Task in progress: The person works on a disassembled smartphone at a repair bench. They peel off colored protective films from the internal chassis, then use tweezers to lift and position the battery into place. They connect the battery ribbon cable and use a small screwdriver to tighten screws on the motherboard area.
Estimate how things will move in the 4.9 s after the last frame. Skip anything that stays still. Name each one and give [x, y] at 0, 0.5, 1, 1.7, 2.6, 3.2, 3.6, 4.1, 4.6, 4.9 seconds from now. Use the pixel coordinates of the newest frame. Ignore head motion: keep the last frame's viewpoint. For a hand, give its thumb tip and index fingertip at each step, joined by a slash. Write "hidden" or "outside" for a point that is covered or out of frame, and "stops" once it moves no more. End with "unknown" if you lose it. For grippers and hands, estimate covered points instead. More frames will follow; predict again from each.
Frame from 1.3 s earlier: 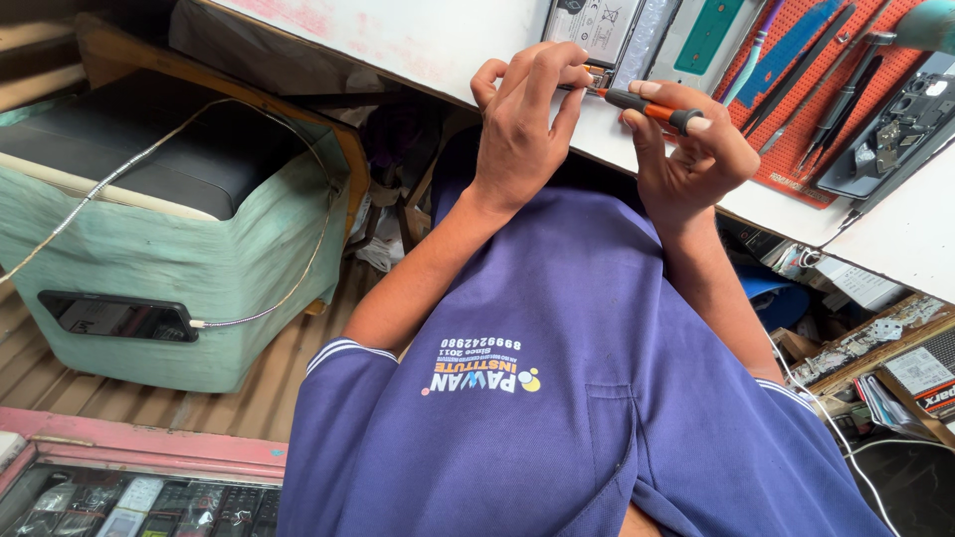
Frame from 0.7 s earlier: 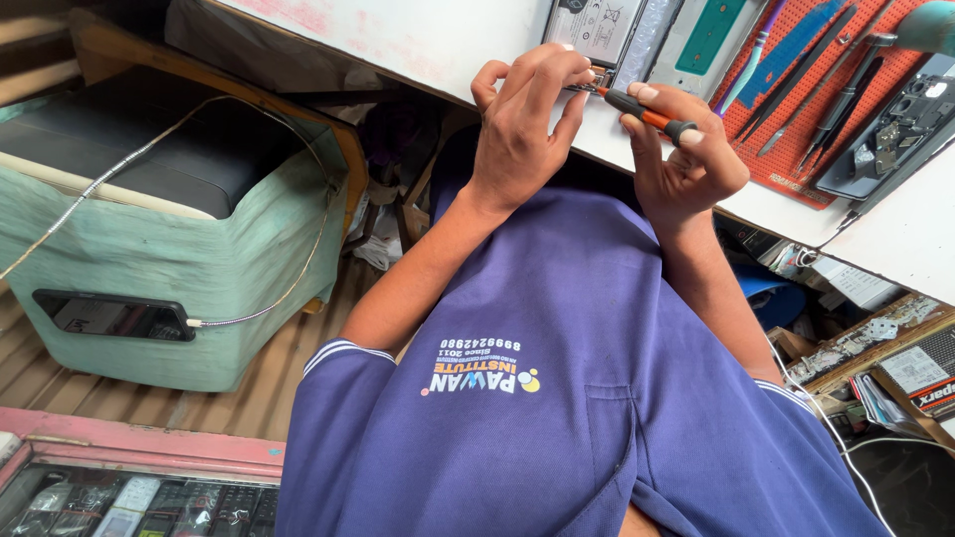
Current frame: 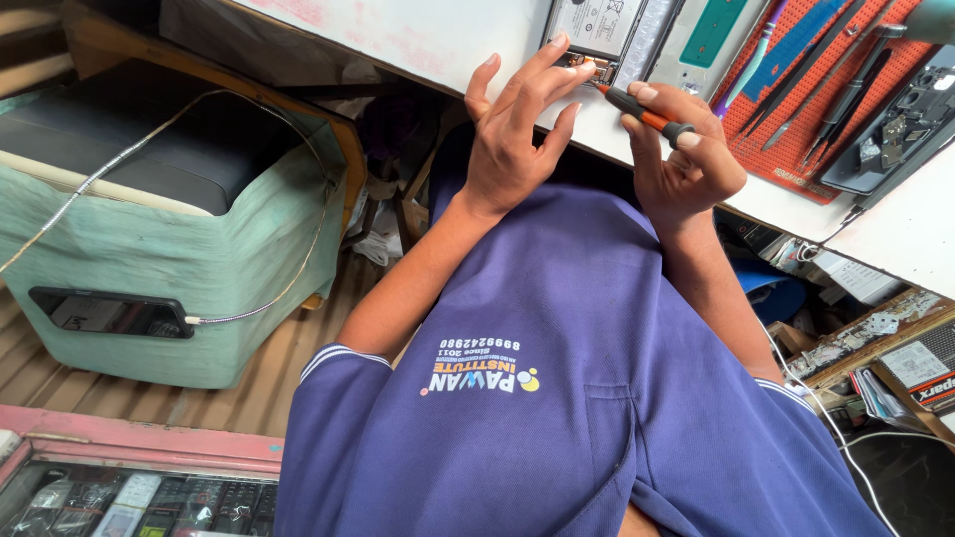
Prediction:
orange and black screwdriver: [634, 107] [638, 113] [639, 110] [628, 106] [604, 109] stops
left hand: [575, 102]/[573, 71] [557, 102]/[550, 85] [557, 103]/[556, 94] [553, 88]/[552, 77] [591, 89]/[588, 21] stops
right hand: [625, 119]/[688, 137] [626, 124]/[689, 139] [628, 123]/[688, 136] [616, 124]/[672, 132] [603, 125]/[653, 134] [606, 123]/[640, 132] [603, 125]/[638, 139] [598, 135]/[636, 142] [606, 123]/[636, 137] [600, 129]/[642, 135]

